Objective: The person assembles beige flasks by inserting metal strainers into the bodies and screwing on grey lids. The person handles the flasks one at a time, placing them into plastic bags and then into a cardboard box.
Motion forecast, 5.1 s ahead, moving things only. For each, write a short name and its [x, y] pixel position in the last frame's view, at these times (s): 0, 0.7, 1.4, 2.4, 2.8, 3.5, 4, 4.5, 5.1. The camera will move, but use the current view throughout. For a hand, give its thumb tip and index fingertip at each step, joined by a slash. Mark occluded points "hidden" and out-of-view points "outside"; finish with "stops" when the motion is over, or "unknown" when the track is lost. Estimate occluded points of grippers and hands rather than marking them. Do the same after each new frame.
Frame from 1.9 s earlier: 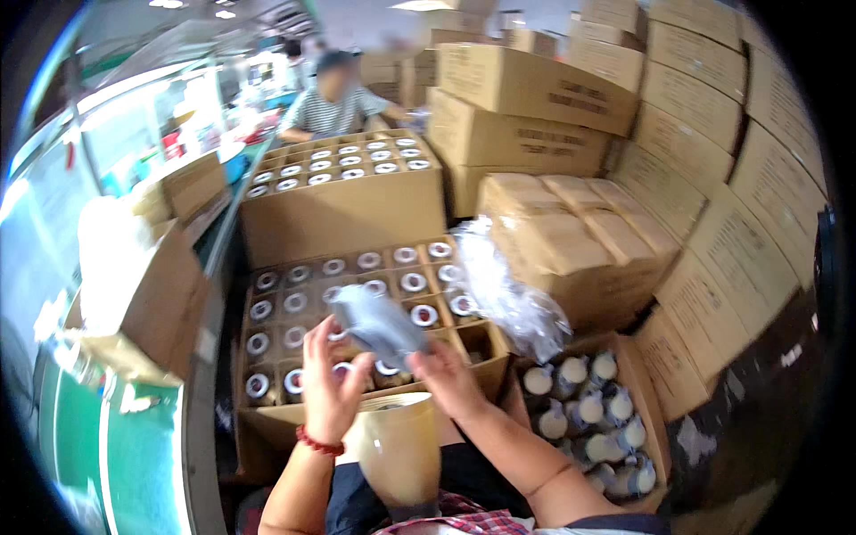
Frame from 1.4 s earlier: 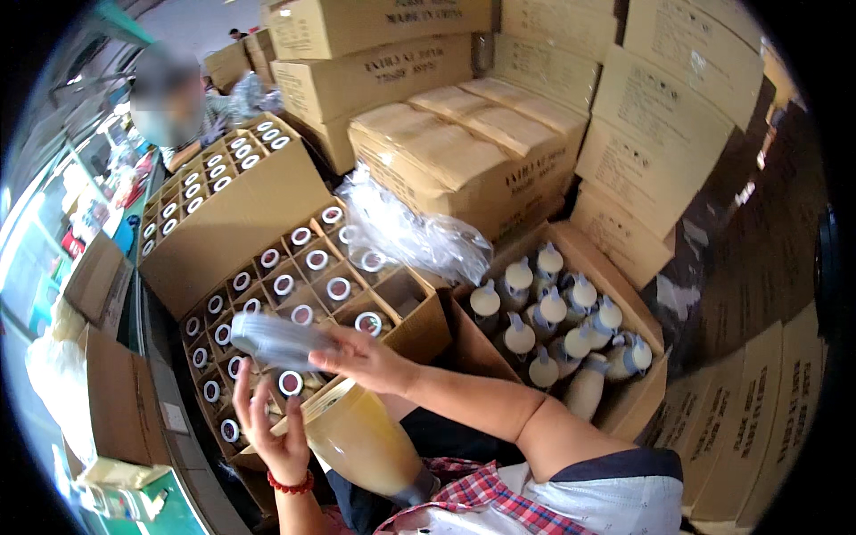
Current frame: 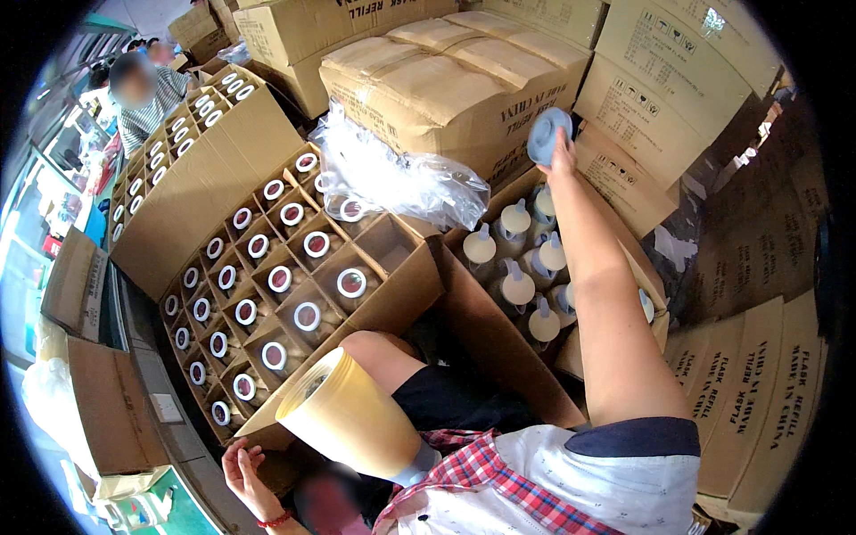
round grey screw lid: [550, 136] [306, 357] [306, 392] [313, 397] [339, 368] [319, 382] [330, 377] [330, 376] [336, 367]
left hand: [238, 450]/[241, 442] [242, 382]/[242, 347] [280, 414]/[301, 390] [286, 406]/[311, 400] [321, 401]/[323, 388] [281, 402]/[306, 399] [287, 398]/[311, 395] [299, 407]/[314, 398] [301, 395]/[311, 382]
right hand: [563, 129]/[564, 137] [337, 354]/[316, 341] [336, 384]/[332, 385] [331, 362]/[328, 364] [320, 322]/[314, 361] [336, 333]/[337, 336] [340, 336]/[346, 331] [325, 330]/[327, 349] [312, 329]/[313, 354]

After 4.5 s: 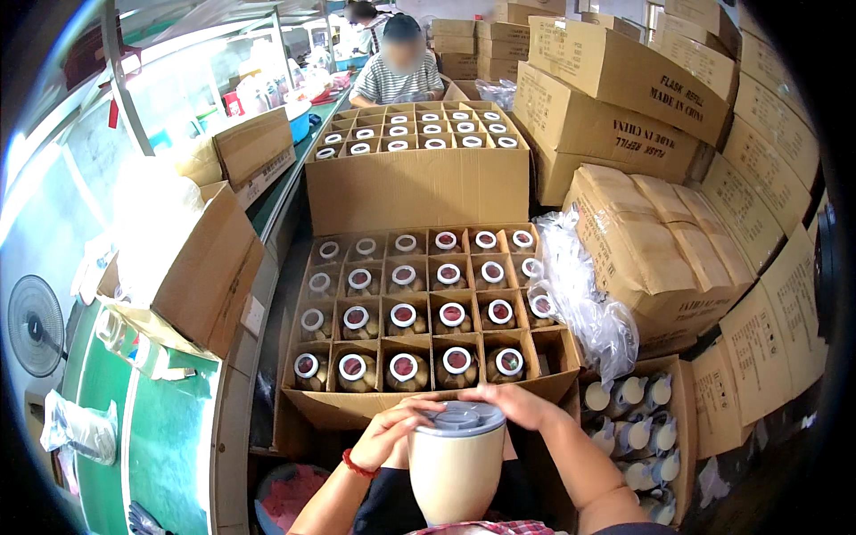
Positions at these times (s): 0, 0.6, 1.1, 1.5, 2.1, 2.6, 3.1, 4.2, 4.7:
beige flask with grey handle: [456, 471] [456, 471] [456, 471] [456, 471] [465, 464] [472, 459] [462, 474] [478, 513] [442, 462]
round grey screw lid: [457, 417] [465, 413] [454, 416] [448, 423] [476, 418] [502, 412] [493, 424] [514, 479] [440, 402]
left hand: [424, 424]/[437, 425] [443, 419]/[454, 414] [431, 422]/[443, 414] [407, 417]/[418, 425] [430, 421]/[443, 421] [437, 415]/[453, 421] [432, 432]/[447, 435] [429, 492]/[418, 487] [389, 451]/[390, 460]
right hand: [480, 382]/[457, 394] [466, 373]/[443, 390] [472, 373]/[445, 394] [470, 399]/[455, 403] [485, 379]/[464, 390] [497, 388]/[476, 395] [485, 403]/[460, 404] [522, 497]/[535, 479] [634, 348]/[643, 341]

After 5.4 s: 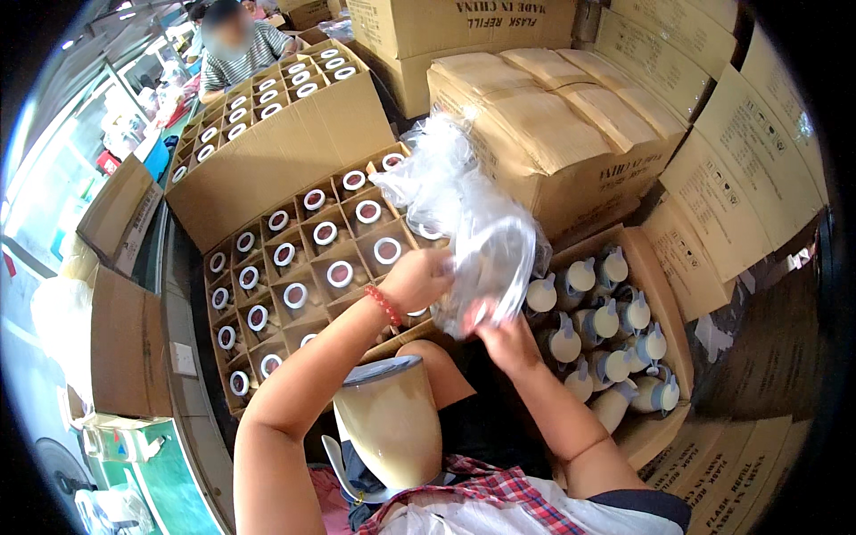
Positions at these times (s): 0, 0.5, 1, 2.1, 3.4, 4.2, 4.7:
beige flask with grey handle: [391, 428] [391, 428] [391, 428] [388, 435] outside outside hidden
round grey screw lid: [379, 370] [379, 370] [379, 370] [359, 369] hidden hidden hidden
clear plastic bag with printed logo: [484, 261] [365, 304] [377, 396] [372, 416] outside outside hidden
left hand: [454, 287]/[455, 269] [328, 411]/[332, 406] [334, 503]/[336, 501] [358, 508]/[351, 494] unknown
right hand: [474, 325]/[476, 326] [443, 379]/[426, 369] [475, 488]/[474, 482] [415, 527]/[408, 524] outside [605, 402]/[610, 391] [592, 392]/[598, 390]

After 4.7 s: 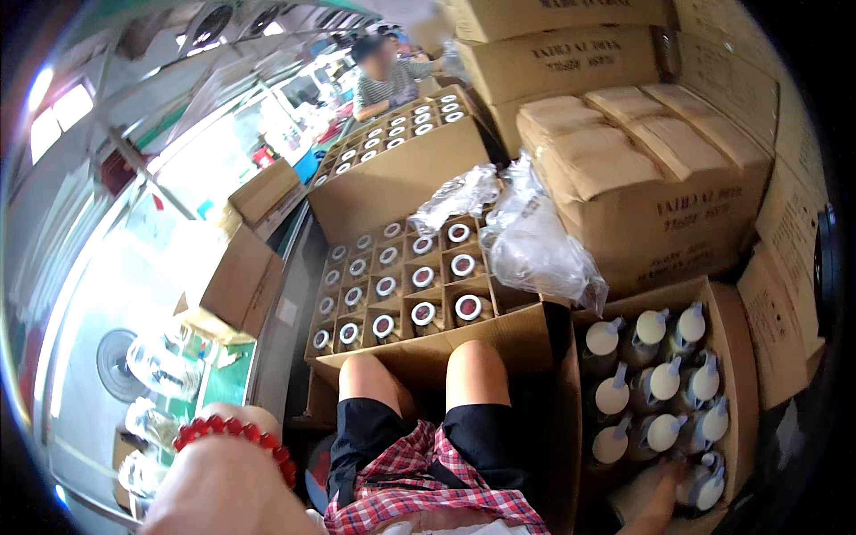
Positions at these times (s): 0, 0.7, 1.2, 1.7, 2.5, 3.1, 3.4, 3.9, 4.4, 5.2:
beige flask with grey handle: [639, 495] [615, 500] [612, 501] [605, 504] [622, 491] [657, 451] [387, 401] [381, 408] [385, 391] [395, 394]
round grey screw lid: hidden hidden hidden hidden hidden hidden [446, 326] [369, 350] [364, 336] [352, 313]
right hand: [641, 464]/[650, 465] [642, 475]/[647, 479] [648, 479]/[654, 482] [635, 484]/[643, 483] [626, 485]/[621, 486] [637, 483]/[677, 469] [464, 424]/[430, 400] [338, 373]/[344, 351] [353, 349]/[369, 341] [412, 290]/[396, 276]

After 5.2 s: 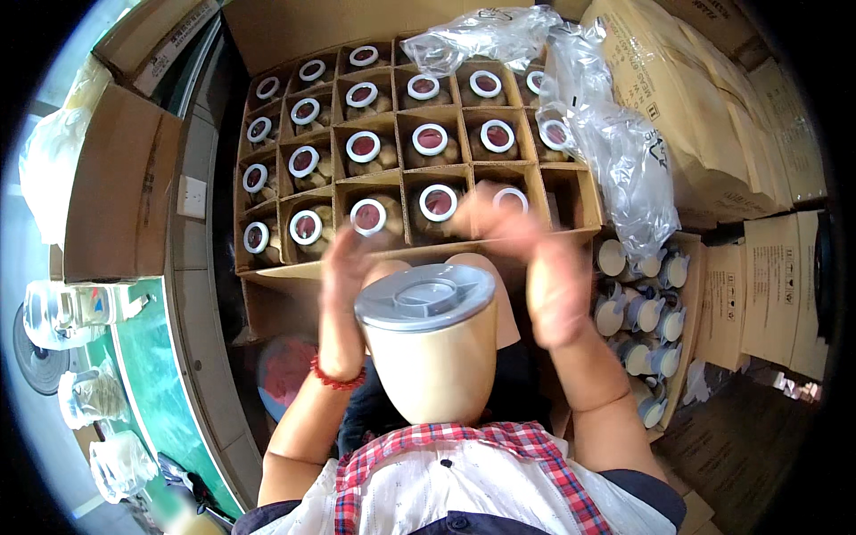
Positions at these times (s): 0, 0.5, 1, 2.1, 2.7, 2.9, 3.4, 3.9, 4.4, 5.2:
round grey screw lid: [425, 296] [427, 302] [428, 300] [437, 290] [453, 283] [391, 177] [369, 195] [334, 186] [314, 202] [302, 180]
silver glass flask liner: [508, 207] [508, 207] [508, 207] [508, 207] [508, 207] [508, 207] [509, 207] [510, 206] [510, 197] [423, 211]
left hand: [315, 270]/[343, 227] [325, 296]/[347, 236] [339, 273]/[388, 231] [367, 276]/[398, 246] [422, 316]/[399, 214] [354, 200]/[354, 182] [344, 199]/[358, 185] [314, 208]/[334, 194] [351, 206]/[394, 193] [359, 171]/[407, 160]
right hand: [608, 297]/[542, 229] [505, 283]/[467, 216] [505, 279]/[449, 237] [479, 241]/[427, 235] [454, 177]/[409, 208] [467, 160]/[454, 141] [419, 240]/[400, 170] [520, 233]/[517, 207] [520, 199]/[526, 184] [443, 132]/[439, 132]

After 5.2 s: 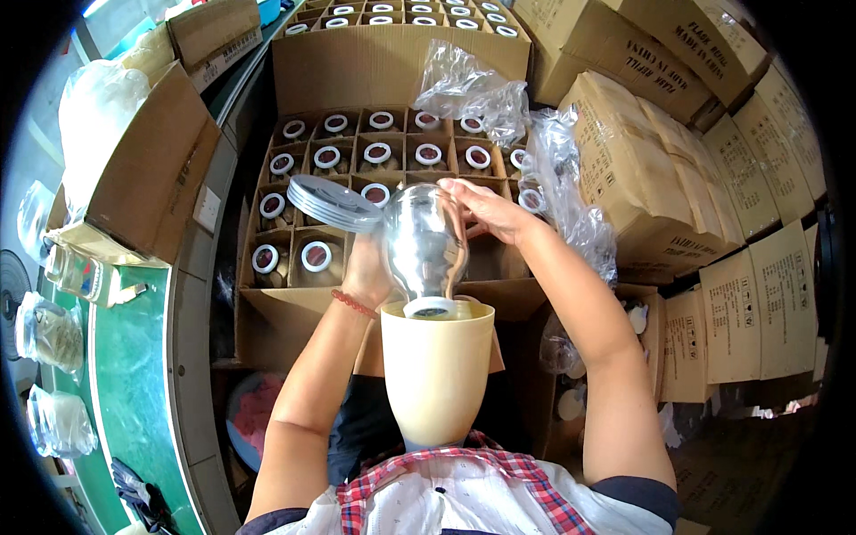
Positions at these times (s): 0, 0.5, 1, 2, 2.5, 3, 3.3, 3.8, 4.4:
round grey screw lid: [334, 203] [321, 220] [357, 228] [443, 305] [447, 305] [462, 307] [424, 306] [447, 309] [477, 308]
silver glass flask liner: [425, 247] [431, 307] [426, 322] hidden hidden hidden hidden hidden hidden
left hand: [380, 206]/[418, 205] [327, 248]/[346, 237] [337, 270]/[332, 239] [382, 299]/[404, 309] [374, 287]/[401, 269] [431, 303]/[439, 288] [370, 303]/[389, 307] [403, 292]/[423, 295] [478, 310]/[477, 282]
right hand: [451, 184]/[443, 188] [447, 319]/[434, 293] [429, 329]/[454, 314] [499, 311]/[479, 311] [519, 264]/[476, 267] [485, 257]/[453, 265] [469, 313]/[460, 282] [494, 266]/[472, 268] [458, 257]/[428, 279]

